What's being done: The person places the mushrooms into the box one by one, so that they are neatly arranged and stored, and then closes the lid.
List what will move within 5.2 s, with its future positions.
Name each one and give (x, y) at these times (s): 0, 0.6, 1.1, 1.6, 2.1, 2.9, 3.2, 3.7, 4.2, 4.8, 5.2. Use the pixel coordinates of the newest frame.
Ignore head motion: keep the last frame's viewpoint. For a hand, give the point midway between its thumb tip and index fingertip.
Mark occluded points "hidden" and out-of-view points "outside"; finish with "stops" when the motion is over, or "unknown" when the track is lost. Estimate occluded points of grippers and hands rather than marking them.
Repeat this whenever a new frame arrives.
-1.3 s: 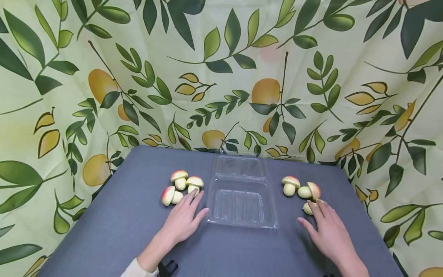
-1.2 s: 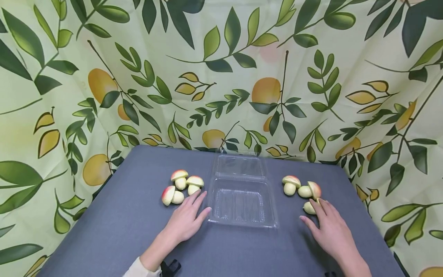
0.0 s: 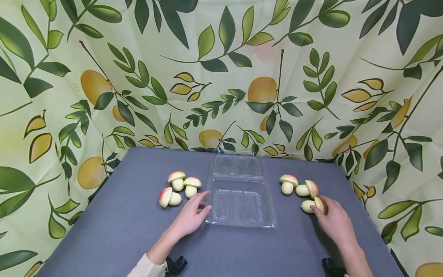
red-capped toy mushroom: (314, 206) (312, 206) (310, 208) (301, 208) (291, 205) (273, 198) (266, 196) (253, 193) (240, 192) (230, 193) (228, 197)
right hand: (320, 203) (319, 202) (316, 204) (306, 203) (295, 200) (275, 193) (267, 191) (254, 189) (241, 188) (230, 190) (227, 193)

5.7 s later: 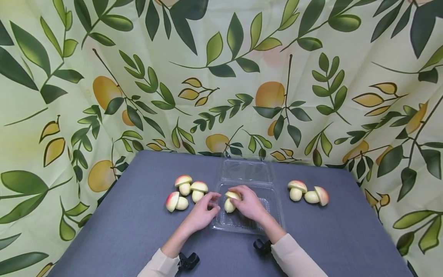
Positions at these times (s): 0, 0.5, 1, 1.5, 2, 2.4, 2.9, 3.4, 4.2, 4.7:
right hand: (231, 197) (232, 196) (234, 197) (241, 203) (253, 202) (269, 189) (286, 182) (307, 180) (326, 188) (324, 192)

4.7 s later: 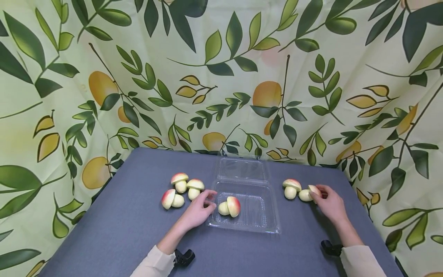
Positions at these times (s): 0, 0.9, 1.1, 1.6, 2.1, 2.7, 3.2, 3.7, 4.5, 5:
red-capped toy mushroom: (310, 194) (309, 197) (307, 194) (297, 189) (280, 194) (264, 202) (252, 211) (245, 212) (240, 203) (240, 200)
right hand: (318, 191) (315, 193) (314, 191) (303, 187) (285, 191) (268, 198) (254, 208) (245, 211) (241, 201) (241, 197)

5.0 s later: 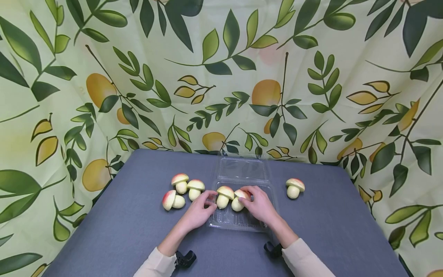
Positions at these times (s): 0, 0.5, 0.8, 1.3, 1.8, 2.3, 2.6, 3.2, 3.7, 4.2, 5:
right hand: (242, 197) (244, 195) (246, 196) (248, 193) (261, 192) (278, 186) (287, 183) (299, 178) (303, 178) (300, 180) (297, 185)

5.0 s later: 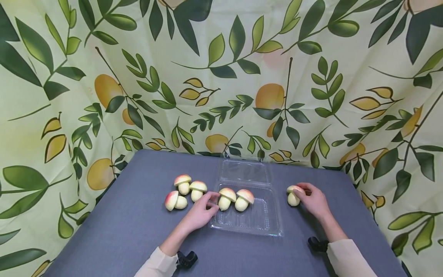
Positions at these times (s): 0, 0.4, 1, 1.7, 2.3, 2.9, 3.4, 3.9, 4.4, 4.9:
red-capped toy mushroom: (295, 195) (292, 197) (290, 197) (279, 196) (267, 199) (262, 199) (262, 198) (261, 199) (260, 213) (260, 213)
right hand: (299, 188) (297, 191) (296, 190) (284, 191) (269, 195) (262, 196) (261, 196) (265, 193) (273, 194) (276, 199)

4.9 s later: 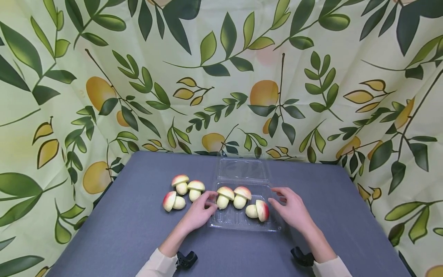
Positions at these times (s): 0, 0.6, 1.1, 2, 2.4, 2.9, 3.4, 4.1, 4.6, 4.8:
red-capped toy mushroom: (195, 189) (195, 189) (195, 189) (195, 189) (195, 189) (199, 187) (202, 190) (202, 194) (203, 192) (208, 192)
left hand: (219, 201) (219, 201) (218, 201) (209, 191) (201, 185) (204, 184) (208, 189) (208, 190) (209, 189) (214, 189)
right hand: (274, 196) (276, 200) (274, 204) stops

